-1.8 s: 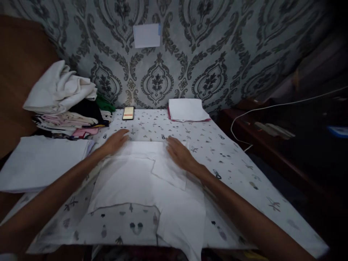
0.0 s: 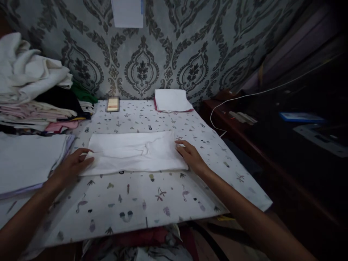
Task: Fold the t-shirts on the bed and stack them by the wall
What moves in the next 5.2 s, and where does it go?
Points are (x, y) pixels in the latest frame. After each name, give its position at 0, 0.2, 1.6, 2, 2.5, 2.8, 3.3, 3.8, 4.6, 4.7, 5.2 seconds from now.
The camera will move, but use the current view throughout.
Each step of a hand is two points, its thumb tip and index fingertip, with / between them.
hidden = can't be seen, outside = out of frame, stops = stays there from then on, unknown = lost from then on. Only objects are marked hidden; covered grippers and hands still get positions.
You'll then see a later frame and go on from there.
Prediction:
white t-shirt: (136, 152) (135, 154) (135, 155) (133, 153) (137, 153) (148, 152) stops
right hand: (176, 144)/(174, 144) (177, 157)/(178, 148) (151, 142)/(155, 132) (126, 158)/(128, 151) (94, 169)/(92, 167) (125, 164)/(125, 159) (136, 162)/(139, 164) (136, 167)/(139, 164) (143, 165)/(142, 160) (145, 158)/(142, 153) (122, 148)/(128, 137)

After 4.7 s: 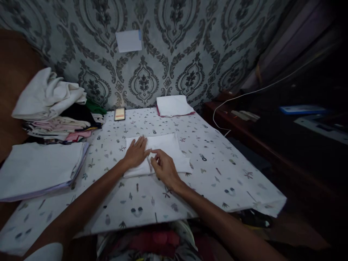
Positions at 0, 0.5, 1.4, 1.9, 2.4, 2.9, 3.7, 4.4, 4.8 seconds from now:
white t-shirt: (156, 152) (156, 154) (155, 155) (157, 155) (169, 154) (172, 148) (168, 155) (167, 156) (170, 157)
left hand: (149, 151)/(148, 141) (129, 148)/(132, 141) (128, 173)/(129, 175) (132, 155)/(126, 154) (173, 139)/(169, 137) (180, 158)/(177, 144) (158, 134)/(157, 135) (163, 128)/(159, 133) (159, 149)/(155, 152)
right hand: (150, 158)/(148, 154) (130, 151)/(134, 142) (129, 153)/(134, 142) (137, 143)/(137, 137) (182, 134)/(165, 133) (177, 144)/(180, 132) (167, 139)/(165, 133) (159, 142)/(162, 134) (161, 139)/(162, 134)

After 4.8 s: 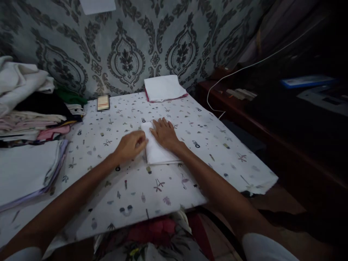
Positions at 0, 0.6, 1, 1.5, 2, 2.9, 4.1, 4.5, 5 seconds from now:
white t-shirt: (160, 148) (159, 145) (158, 144) (157, 145) (158, 144) (149, 147) (141, 146) (141, 147) (143, 142)
left hand: (146, 140)/(143, 144) (148, 163)/(148, 163) (142, 166)/(141, 172) (141, 171)/(141, 177) (144, 162)/(146, 155) (134, 145)/(135, 135) (142, 132)/(142, 131) (130, 135)/(127, 141) (127, 135)/(125, 133)
right hand: (150, 128)/(151, 122) (144, 122)/(143, 123) (145, 122)/(146, 123) (145, 122)/(146, 122) (144, 122)/(145, 124) (159, 125)/(162, 127) (147, 124)/(148, 126) (145, 130)/(146, 127) (152, 132)/(152, 127)

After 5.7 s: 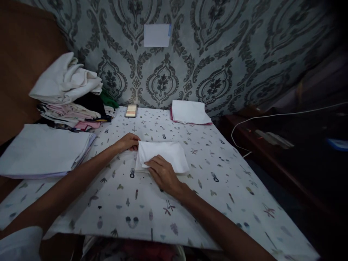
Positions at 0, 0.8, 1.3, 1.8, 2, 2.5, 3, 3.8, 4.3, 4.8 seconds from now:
white t-shirt: (162, 156) (162, 160) (165, 159) (192, 108) (192, 107) (192, 110) (193, 108) (189, 107) stops
white t-shirt: (46, 149) (46, 149) (46, 149) (46, 149) (46, 149) (46, 149) (46, 149) (51, 141) (76, 83) (141, 123)
left hand: (140, 144)/(141, 145) (153, 156)/(150, 144) (149, 150)/(145, 148) (179, 105)/(178, 101) (180, 104)/(180, 97) (189, 107)/(193, 100) (181, 122)/(177, 113) (69, 147)/(70, 150) (73, 95)/(76, 96) (128, 100)/(128, 103)
right hand: (148, 167)/(143, 166) (172, 148)/(175, 141) (179, 150)/(178, 146) (207, 105)/(207, 103) (204, 103)/(205, 98) (196, 105)/(195, 100) unknown

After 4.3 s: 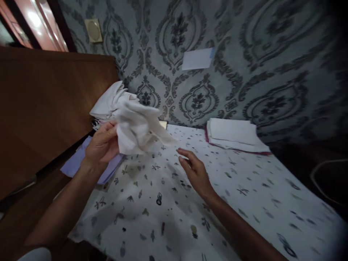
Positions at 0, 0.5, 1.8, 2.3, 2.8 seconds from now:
white t-shirt: (139, 129) (182, 162) (269, 259) (282, 232) (209, 228)
left hand: (123, 123)/(125, 122) (164, 123)/(163, 124) (155, 215)/(162, 196) (134, 134)/(132, 135) (144, 179)/(141, 176)
right hand: (179, 158)/(175, 150) (201, 166)/(197, 170) outside unknown

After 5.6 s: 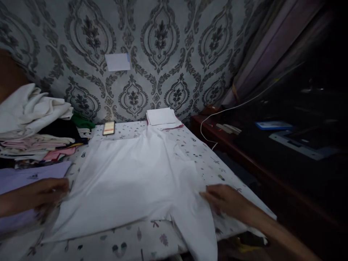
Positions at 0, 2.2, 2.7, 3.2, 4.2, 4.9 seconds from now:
white t-shirt: (139, 181) (139, 187) (129, 153) (129, 169) (138, 174) (139, 168)
left hand: (72, 192)/(64, 194) (69, 166)/(71, 165) unknown
right hand: (197, 193)/(213, 205) (199, 153)/(202, 152) (215, 67)/(225, 61) (159, 119)/(157, 116) (180, 161)/(181, 159) (191, 167)/(191, 167)

